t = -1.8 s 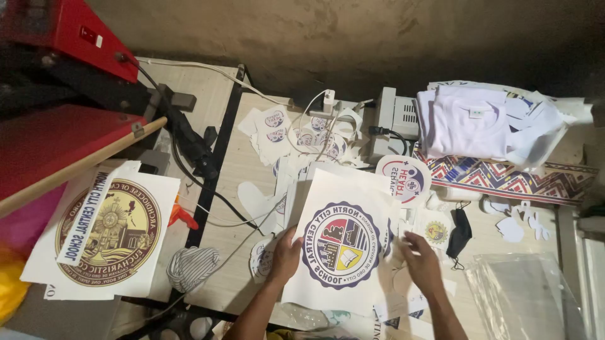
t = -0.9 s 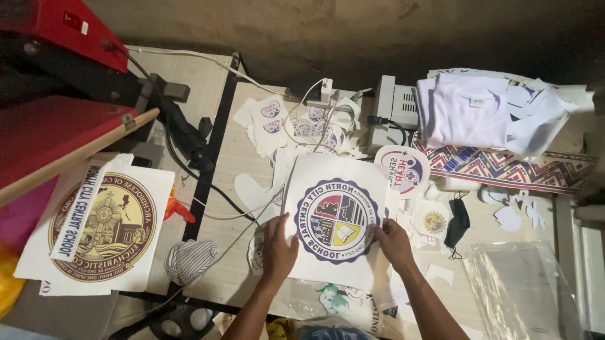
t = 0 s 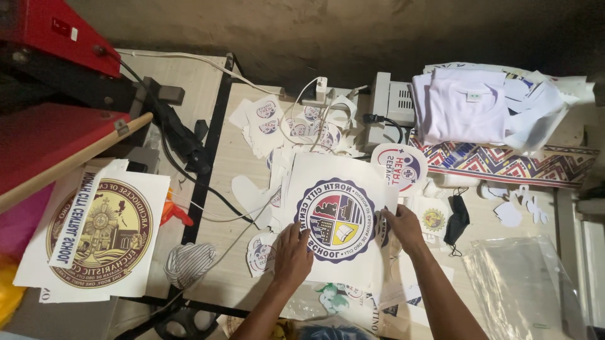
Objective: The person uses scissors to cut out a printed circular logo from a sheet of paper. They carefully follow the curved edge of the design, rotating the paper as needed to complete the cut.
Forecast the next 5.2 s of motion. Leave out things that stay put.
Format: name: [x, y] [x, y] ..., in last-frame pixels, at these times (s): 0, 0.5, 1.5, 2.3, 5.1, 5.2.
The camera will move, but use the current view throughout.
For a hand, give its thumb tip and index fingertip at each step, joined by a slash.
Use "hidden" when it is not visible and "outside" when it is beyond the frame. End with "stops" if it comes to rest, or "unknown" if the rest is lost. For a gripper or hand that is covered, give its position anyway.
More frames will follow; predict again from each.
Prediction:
white sheet with round purple school logo: [337, 219] [346, 203] hidden hidden hidden hidden
stack of printed school logo sheets: [333, 217] [323, 217] [326, 227] [333, 226] [338, 224] [343, 227]
left hand: [312, 253]/[307, 230] [332, 250]/[323, 234] [310, 226]/[309, 223] [316, 228]/[315, 227] [337, 238]/[330, 235] [345, 239]/[340, 237]
right hand: [384, 211]/[388, 209] [354, 222]/[358, 218] [385, 224]/[384, 224] [348, 238]/[345, 233] unknown

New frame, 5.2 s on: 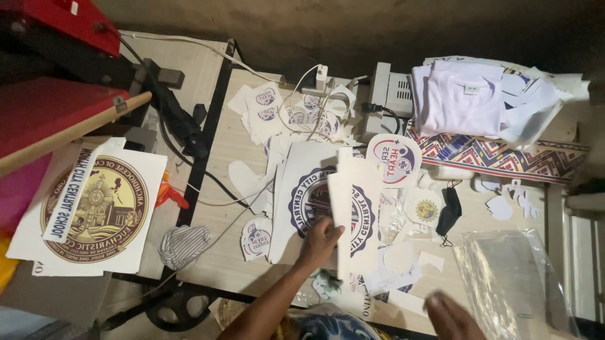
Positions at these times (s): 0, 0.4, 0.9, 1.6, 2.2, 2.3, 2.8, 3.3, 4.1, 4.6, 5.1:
white sheet with round purple school logo: hidden [331, 206] [331, 206] [337, 205] [347, 247] [339, 260] [339, 214] [369, 223] [331, 181] [357, 209] [359, 230]
blue-handled scissors: hidden [374, 240] [362, 231] [390, 256] [416, 207] [418, 200] [467, 220] [489, 236] [441, 228] [484, 194] [484, 192]
stack of printed school logo sheets: [342, 213] [331, 204] [331, 204] [331, 204] [331, 204] [331, 204] hidden hidden hidden hidden hidden
left hand: [343, 229]/[338, 226] [364, 251]/[365, 247] [356, 237]/[356, 228] [299, 179]/[290, 176] [308, 210]/[314, 205] [301, 210]/[308, 205] [333, 291]/[337, 247] [348, 263]/[361, 250] [332, 236]/[354, 234] unknown

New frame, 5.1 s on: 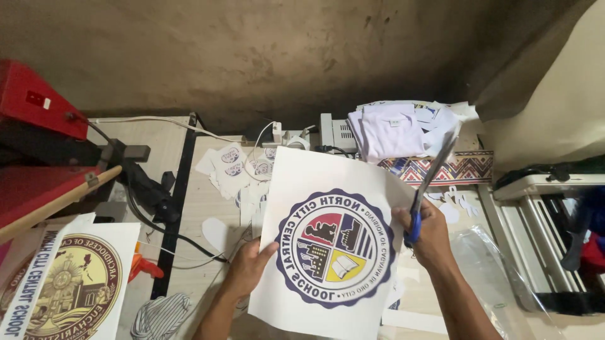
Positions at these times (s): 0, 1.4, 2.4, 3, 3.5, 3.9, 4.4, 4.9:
white sheet with round purple school logo: [335, 247] [313, 242] [309, 245] [313, 252] [317, 249] [309, 246] [314, 234] [321, 217]
blue-handled scissors: [422, 195] [384, 283] [379, 283] [380, 282] [382, 279] [384, 278] [388, 280] [366, 279]
left hand: [277, 245]/[282, 249] [249, 234]/[259, 238] [247, 238]/[257, 240] [249, 243]/[257, 243] [252, 242]/[262, 246] [247, 230]/[255, 236] [234, 214]/[259, 214] [305, 262]/[329, 244]
right hand: [396, 210]/[397, 203] [372, 301]/[376, 302] [369, 304]/[370, 307] [364, 302]/[358, 294] [364, 291]/[359, 292] [374, 298]/[383, 303] [379, 305]/[387, 313] [351, 291]/[356, 297]

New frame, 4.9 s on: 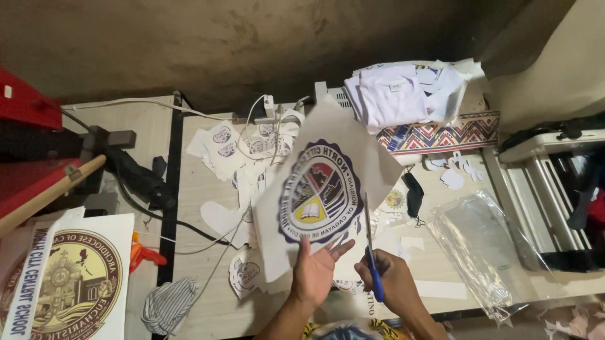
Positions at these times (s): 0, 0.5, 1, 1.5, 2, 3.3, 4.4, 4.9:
white sheet with round purple school logo: [320, 193] [309, 187] [318, 190] [318, 194] [310, 202] [307, 196] [314, 192] [312, 200]
blue-handled scissors: [371, 252] [371, 259] [368, 250] [372, 247] [371, 245] [375, 248] [385, 240] [379, 242]
left hand: [306, 240]/[330, 220] [318, 242]/[336, 243] [318, 241]/[331, 241] [322, 247]/[334, 252] [327, 254]/[341, 256] [318, 251]/[330, 253] [306, 248]/[314, 252] [317, 258]/[327, 258]
right hand: [356, 266]/[362, 271] [357, 277]/[361, 278] [354, 272]/[354, 268] [358, 272]/[359, 266] [358, 268]/[359, 272] [361, 267]/[368, 279] [374, 267]/[375, 265] [364, 263]/[365, 268]

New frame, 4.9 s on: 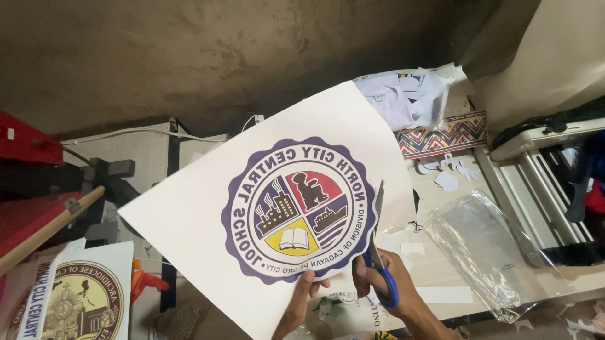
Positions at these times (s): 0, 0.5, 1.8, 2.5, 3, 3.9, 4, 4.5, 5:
white sheet with round purple school logo: [302, 212] [306, 217] [302, 213] [307, 216] [316, 222] [304, 202] [307, 203] [308, 215] [304, 217]
blue-handled scissors: [372, 247] [374, 251] [389, 250] [384, 255] [388, 266] [384, 262] [387, 258] [389, 251] [398, 255]
left hand: [312, 269]/[322, 268] [315, 271]/[326, 270] [281, 268]/[287, 273] [298, 275]/[305, 274] [308, 278]/[311, 269] [287, 253]/[289, 242] [288, 252]/[296, 247] [284, 257]/[292, 253] [279, 257]/[286, 254]
right hand: [359, 270]/[361, 275] [356, 264]/[359, 274] [383, 282]/[384, 276] [367, 277]/[370, 279] [364, 272]/[367, 276] [367, 284]/[374, 287] [369, 281]/[374, 283] [376, 278]/[379, 277] [390, 283]/[396, 287]

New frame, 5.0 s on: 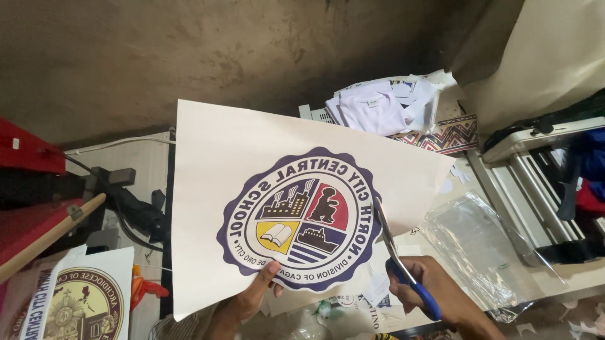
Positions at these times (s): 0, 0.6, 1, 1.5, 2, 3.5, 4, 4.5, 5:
white sheet with round purple school logo: [302, 221] [306, 231] [316, 239] [307, 235] [300, 234] [308, 236] [310, 242] [318, 244] [309, 240]
blue-handled scissors: [395, 257] [385, 260] [390, 270] [392, 267] [405, 268] [399, 263] [392, 261] [393, 273] [393, 262]
left hand: [277, 261]/[285, 258] [286, 276]/[294, 273] [301, 280]/[300, 262] [286, 278]/[291, 272] [270, 284]/[272, 271] [270, 270]/[272, 262] [275, 279]/[276, 278] [290, 282]/[292, 289] [270, 277]/[273, 267]
right hand: [388, 285]/[393, 289] [372, 288]/[377, 287] [366, 282]/[367, 284] [378, 288]/[384, 293] [398, 295]/[407, 298] [397, 294]/[401, 293] [381, 289]/[386, 288] [368, 283]/[368, 280] [383, 283]/[390, 288]

